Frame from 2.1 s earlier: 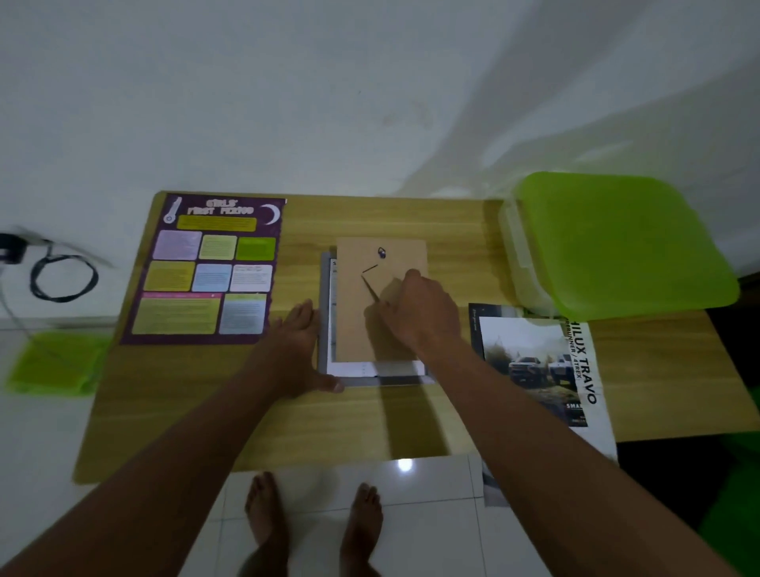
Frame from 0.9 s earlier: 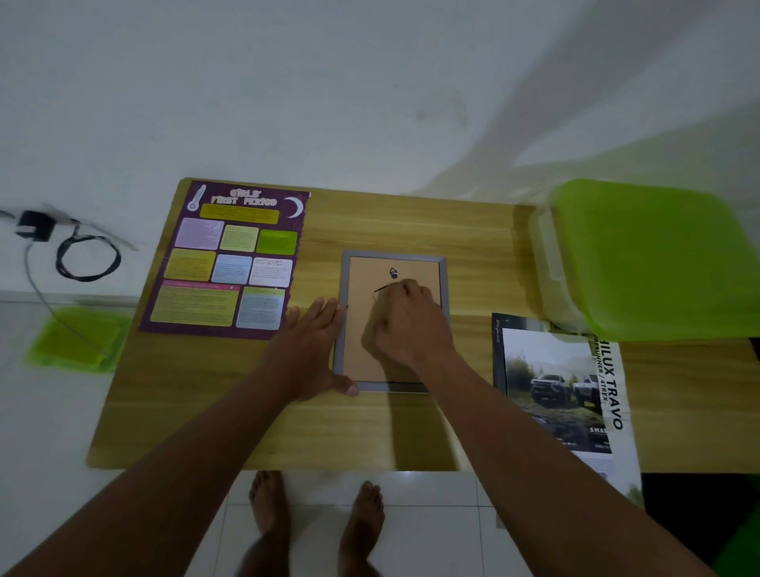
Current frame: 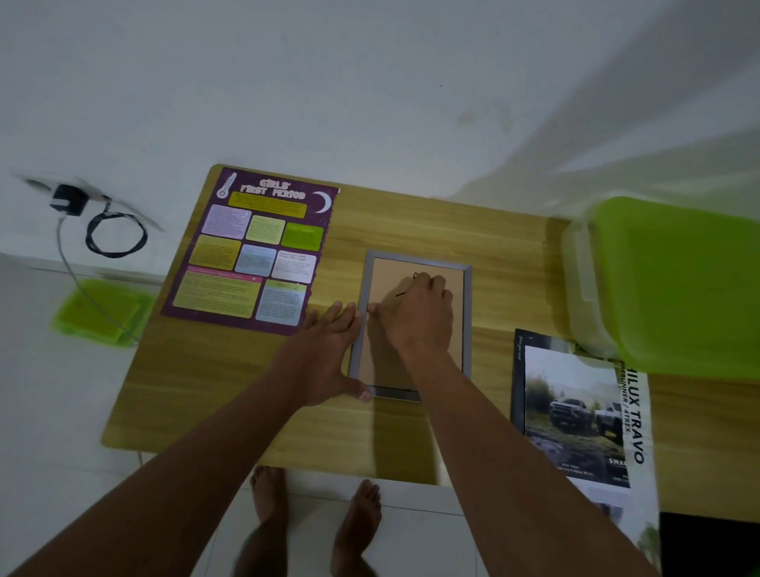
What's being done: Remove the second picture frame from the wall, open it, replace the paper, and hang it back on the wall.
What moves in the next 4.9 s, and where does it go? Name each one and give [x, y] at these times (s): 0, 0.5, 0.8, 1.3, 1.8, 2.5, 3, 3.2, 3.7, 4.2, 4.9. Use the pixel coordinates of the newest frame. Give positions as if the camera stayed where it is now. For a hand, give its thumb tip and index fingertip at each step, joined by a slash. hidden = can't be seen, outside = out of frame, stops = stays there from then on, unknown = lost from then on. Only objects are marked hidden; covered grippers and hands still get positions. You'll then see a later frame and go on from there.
small white picture frame with truck picture: [413, 325] [413, 325] [413, 325] [413, 325] [413, 325] [417, 326] [422, 318] [426, 299] [533, 292] [530, 280] hidden
small brown backing board with stand: [413, 325] [413, 325] [413, 325] [413, 325] [413, 325] [417, 326] [422, 318] [428, 299] hidden hidden hidden
left hand: [378, 391]/[360, 304] [374, 389]/[360, 301] [372, 390]/[363, 304] [372, 390]/[364, 305] [372, 392]/[364, 306] [378, 350]/[358, 318] [391, 347]/[377, 291] [397, 335]/[373, 261] [483, 376]/[531, 294] [445, 263]/[433, 160] unknown
right hand: [371, 303]/[417, 283] [408, 342]/[420, 319] [407, 387]/[425, 333] [408, 382]/[423, 342] [409, 380]/[421, 344] [455, 366]/[471, 338] [456, 356]/[479, 321] [459, 343]/[484, 308] [529, 275]/[538, 258] [689, 283]/outside unknown

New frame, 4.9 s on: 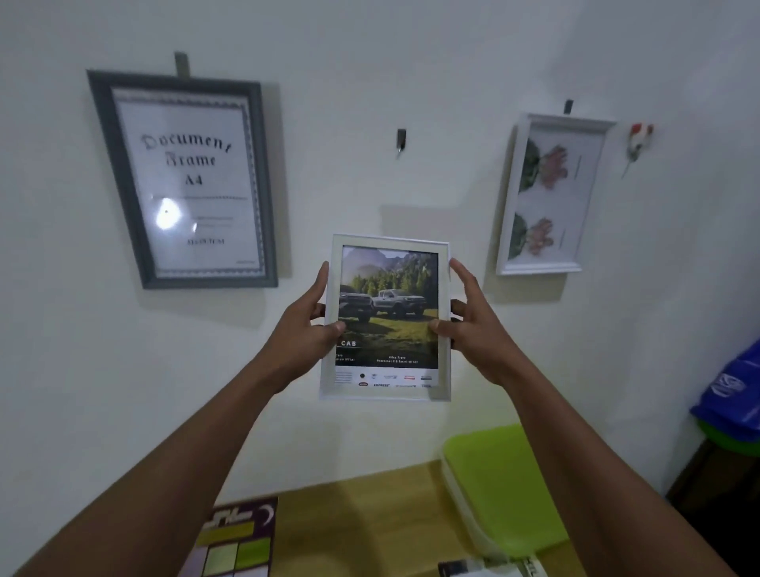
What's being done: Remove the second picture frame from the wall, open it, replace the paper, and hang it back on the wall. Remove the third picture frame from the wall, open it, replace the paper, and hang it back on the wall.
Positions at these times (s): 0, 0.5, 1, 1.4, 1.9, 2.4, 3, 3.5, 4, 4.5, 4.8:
small white picture frame with truck picture: [387, 316] [411, 229] [403, 201] [400, 201] stops
left hand: [345, 319]/[327, 259] [375, 228]/[360, 172] [368, 204]/[355, 153] [365, 206]/[353, 154] [365, 204]/[351, 155] [363, 204]/[350, 156] [361, 207]/[346, 156] [368, 207]/[345, 158] [368, 205]/[347, 160] [419, 202]/[412, 188] [502, 205]/[488, 200]
right hand: [432, 323]/[447, 259] [449, 231]/[466, 176] [440, 202]/[455, 149] [437, 204]/[454, 152] [436, 202]/[454, 157] [435, 201]/[455, 158] [433, 204]/[451, 169] [439, 201]/[455, 171] [442, 199]/[454, 171] [472, 195]/[481, 176] [559, 203]/[568, 198]

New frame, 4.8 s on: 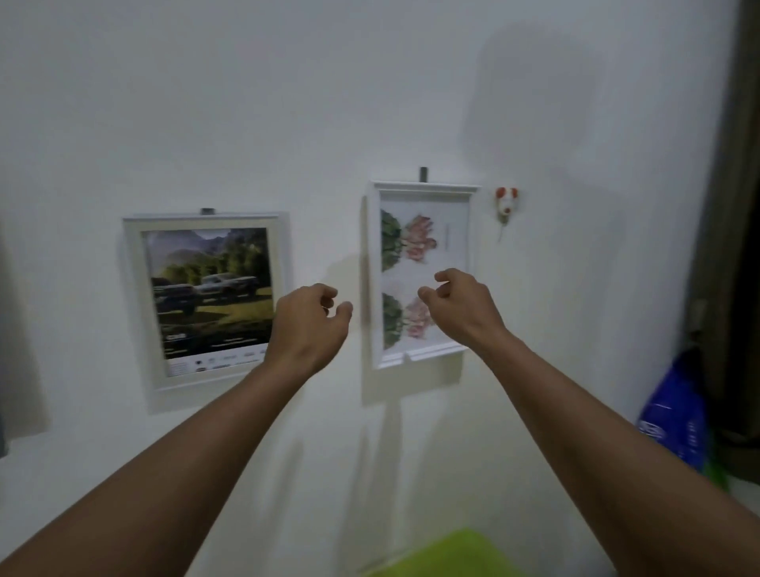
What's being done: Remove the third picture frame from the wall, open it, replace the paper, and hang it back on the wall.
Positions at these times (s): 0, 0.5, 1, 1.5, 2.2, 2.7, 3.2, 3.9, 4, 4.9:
large white picture frame: [422, 274] [427, 272] [434, 260] [335, 449] outside outside outside outside outside outside
pink cactus flower print: [422, 274] [427, 272] [433, 260] [336, 445] outside hidden hidden hidden hidden hidden
left hand: [347, 298]/[335, 289] [390, 299]/[377, 271] [377, 282]/[367, 221] [232, 487]/[215, 401] outside outside outside outside outside outside
right hand: [422, 286]/[436, 276] [466, 291]/[474, 274] [476, 283]/[496, 235] [430, 455]/[431, 366] outside outside outside outside outside outside

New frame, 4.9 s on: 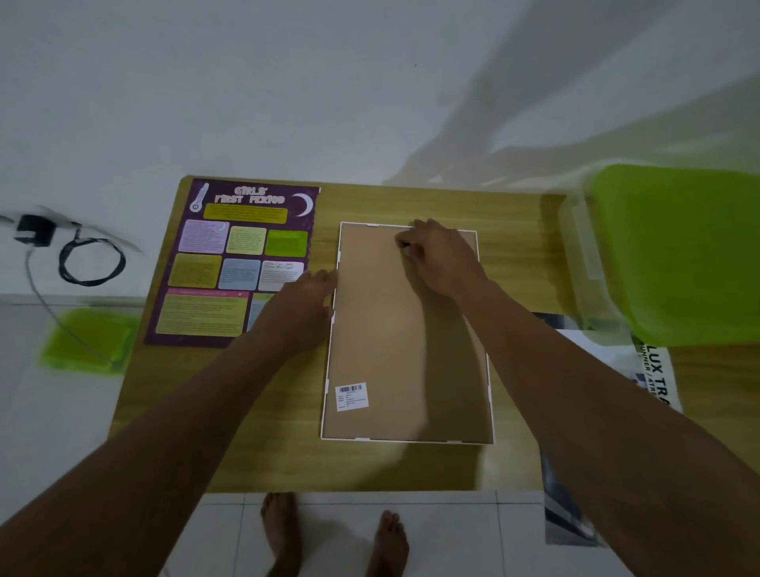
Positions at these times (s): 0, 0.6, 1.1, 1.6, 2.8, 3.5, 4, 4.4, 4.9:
large brown backing board with barcode sticker: [408, 327] [410, 327] [411, 327] [412, 326] [410, 323] [408, 316] [406, 305] [436, 296] [650, 283]
left hand: [332, 312]/[340, 273] [331, 310]/[337, 267] [332, 310]/[338, 265] [337, 308]/[340, 265] [366, 295]/[340, 269] [364, 289]/[343, 247] [361, 280]/[334, 236] [362, 272]/[353, 206] [593, 268]/[570, 190]
right hand: [416, 248]/[401, 246] [413, 239]/[410, 237] [415, 241]/[411, 242] [413, 238]/[416, 244] [427, 241]/[422, 236] [473, 295]/[481, 245] [468, 288]/[478, 261] [506, 299]/[527, 264] [736, 294]/outside

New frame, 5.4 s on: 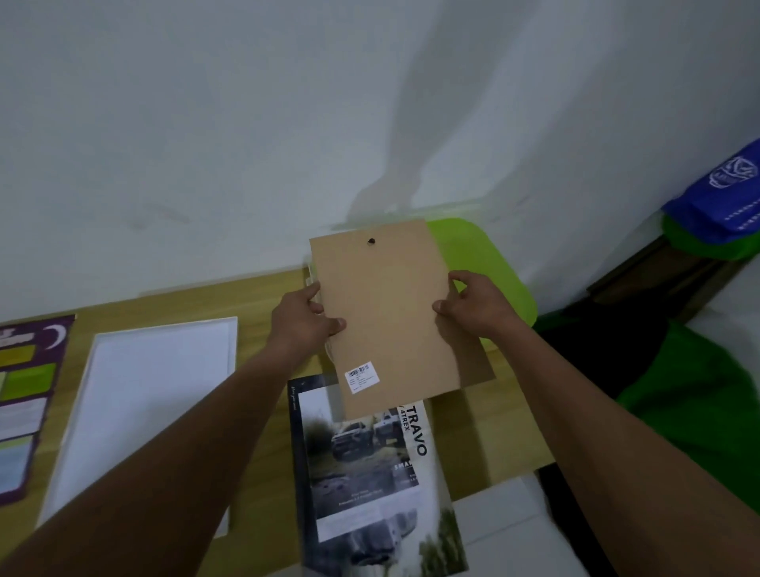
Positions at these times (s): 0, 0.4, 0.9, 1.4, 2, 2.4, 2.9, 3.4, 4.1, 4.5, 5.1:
pink cactus flower print: [148, 428] [148, 428] [148, 428] [148, 428] [148, 428] [148, 432] [142, 425] [125, 415] [109, 440] [160, 527] [330, 525]
left hand: [347, 322]/[314, 282] [344, 313]/[316, 278] [191, 392]/[183, 376] [74, 515]/[54, 468] [94, 509]/[60, 480] [95, 517]/[63, 477] [86, 486]/[57, 466] [38, 462]/[39, 452] outside [63, 520]/[59, 459] [258, 542]/[255, 471]
right hand: [432, 302]/[451, 272] [435, 291]/[448, 274] [312, 338]/[328, 323] [198, 470]/[220, 455] [192, 457]/[220, 437] [191, 452]/[220, 435] [197, 430]/[192, 400] [186, 426]/[189, 403] [121, 406]/[106, 384] [226, 465]/[249, 425] [382, 497]/[395, 447]

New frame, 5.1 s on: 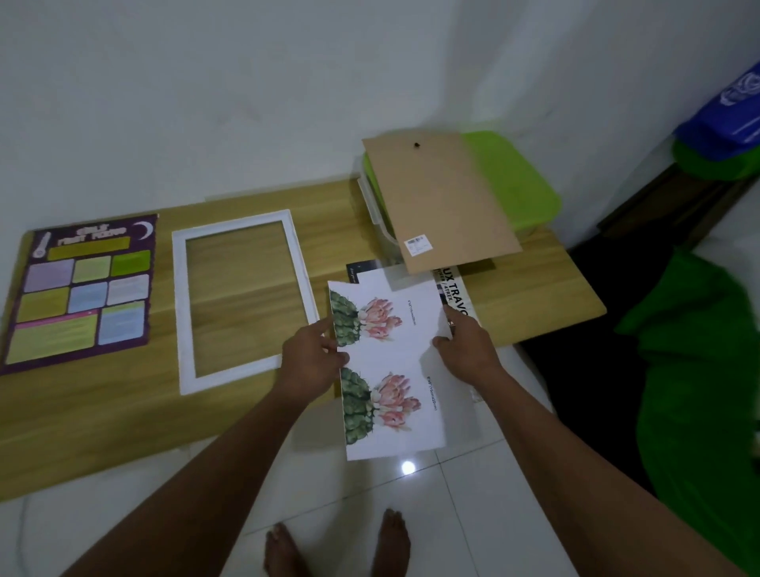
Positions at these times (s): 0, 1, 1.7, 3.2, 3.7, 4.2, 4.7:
pink cactus flower print: [395, 359] [423, 337] stops
purple magazine page with brown reverse: [85, 289] [85, 289] [85, 289] [95, 266] [216, 303] [243, 297] [257, 299]
left hand: [345, 359]/[335, 315] [349, 316]/[335, 306] [32, 310]/[20, 296] outside/[25, 253] [147, 287]/[125, 255] [202, 289]/[182, 262] [231, 317]/[211, 283]
right hand: [437, 336]/[444, 303] [408, 311]/[407, 295] [118, 292]/[137, 290] [82, 221]/[64, 203] [234, 260]/[247, 230] [263, 269]/[268, 245] [275, 293]/[281, 258]

